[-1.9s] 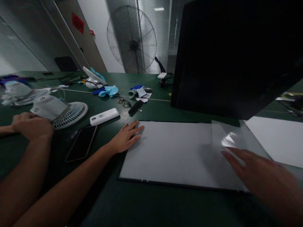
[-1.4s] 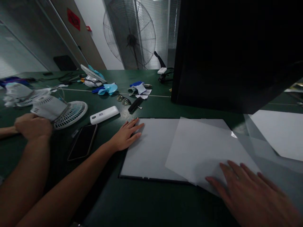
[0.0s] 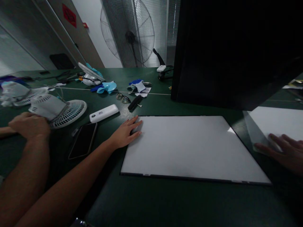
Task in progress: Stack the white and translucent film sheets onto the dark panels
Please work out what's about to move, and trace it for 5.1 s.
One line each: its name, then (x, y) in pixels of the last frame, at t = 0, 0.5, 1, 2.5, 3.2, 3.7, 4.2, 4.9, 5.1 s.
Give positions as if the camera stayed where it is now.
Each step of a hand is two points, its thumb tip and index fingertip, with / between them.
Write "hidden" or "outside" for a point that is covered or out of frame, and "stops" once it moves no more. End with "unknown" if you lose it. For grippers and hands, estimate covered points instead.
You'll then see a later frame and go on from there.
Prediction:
white sheet: (282, 125) (282, 125) (282, 125) (282, 125) (282, 125) (282, 125) (282, 125) hidden (287, 161)
translucent film sheet: hidden hidden (297, 151) (256, 145) (189, 148) (183, 152) (181, 150) stops

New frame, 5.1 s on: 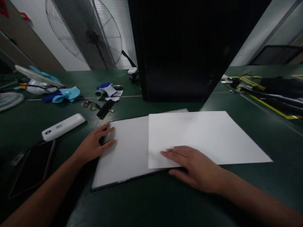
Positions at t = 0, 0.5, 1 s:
white sheet: (201, 137) (166, 137) (151, 143)
right hand: (171, 170)/(163, 152) (171, 158)/(172, 138) (172, 169)/(160, 157)

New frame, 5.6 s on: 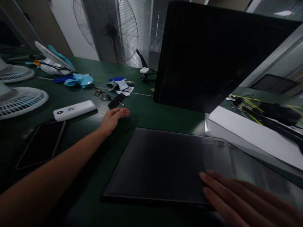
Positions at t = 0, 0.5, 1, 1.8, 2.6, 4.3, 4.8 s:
translucent film sheet: (251, 148) (251, 148) (251, 148) (234, 130) (205, 136) (168, 138) (168, 138)
left hand: (125, 110)/(128, 111) (129, 127)/(134, 119) (130, 127)/(132, 123) (129, 125)/(133, 122) (130, 124)/(133, 118) (132, 129)/(134, 122) (131, 127)/(133, 121)

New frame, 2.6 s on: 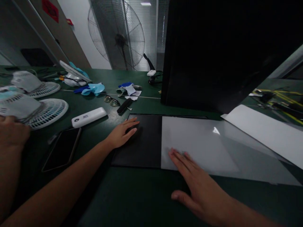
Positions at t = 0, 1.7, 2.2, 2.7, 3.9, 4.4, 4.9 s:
white sheet: (267, 131) hidden hidden (216, 140) (178, 142) stops
translucent film sheet: hidden hidden hidden hidden hidden (282, 144) (204, 141)
translucent film sheet: (220, 148) (178, 144) (178, 144) (178, 144) hidden hidden hidden

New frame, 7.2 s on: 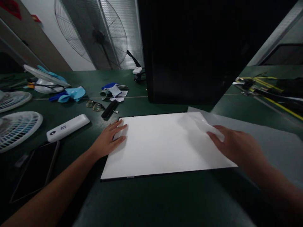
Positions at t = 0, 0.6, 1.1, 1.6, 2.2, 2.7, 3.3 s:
dark flat panel: (165, 144) (165, 144) (165, 144) (165, 144) (165, 144) (167, 143) (174, 139)
white sheet: (166, 144) (166, 144) (166, 144) (166, 144) (166, 144) (168, 141) (175, 137)
translucent film sheet: (251, 142) (185, 138) (171, 141) (167, 141) (167, 143) (168, 140) (175, 137)
left hand: (126, 138)/(127, 126) (125, 135)/(126, 125) (126, 135)/(127, 128) (119, 128)/(119, 122) (125, 131)/(123, 123) (115, 127)/(122, 123) (123, 137)/(131, 128)
right hand: (210, 133)/(214, 130) (182, 160)/(181, 145) (177, 170)/(170, 149) (178, 173)/(168, 155) (180, 172)/(172, 166) (197, 183)/(183, 172) (209, 168)/(196, 163)

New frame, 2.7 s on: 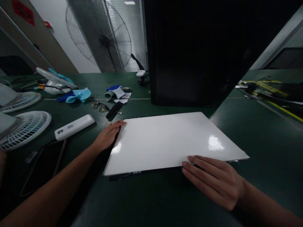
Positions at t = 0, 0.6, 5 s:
dark flat panel: (169, 144) (176, 141) hidden
white sheet: (170, 142) (177, 138) hidden
translucent film sheet: (170, 142) (178, 139) hidden
left hand: (119, 127)/(125, 123) (127, 137)/(134, 129) (131, 137)/(134, 129)
right hand: (199, 183)/(184, 173) (211, 169)/(198, 164) unknown

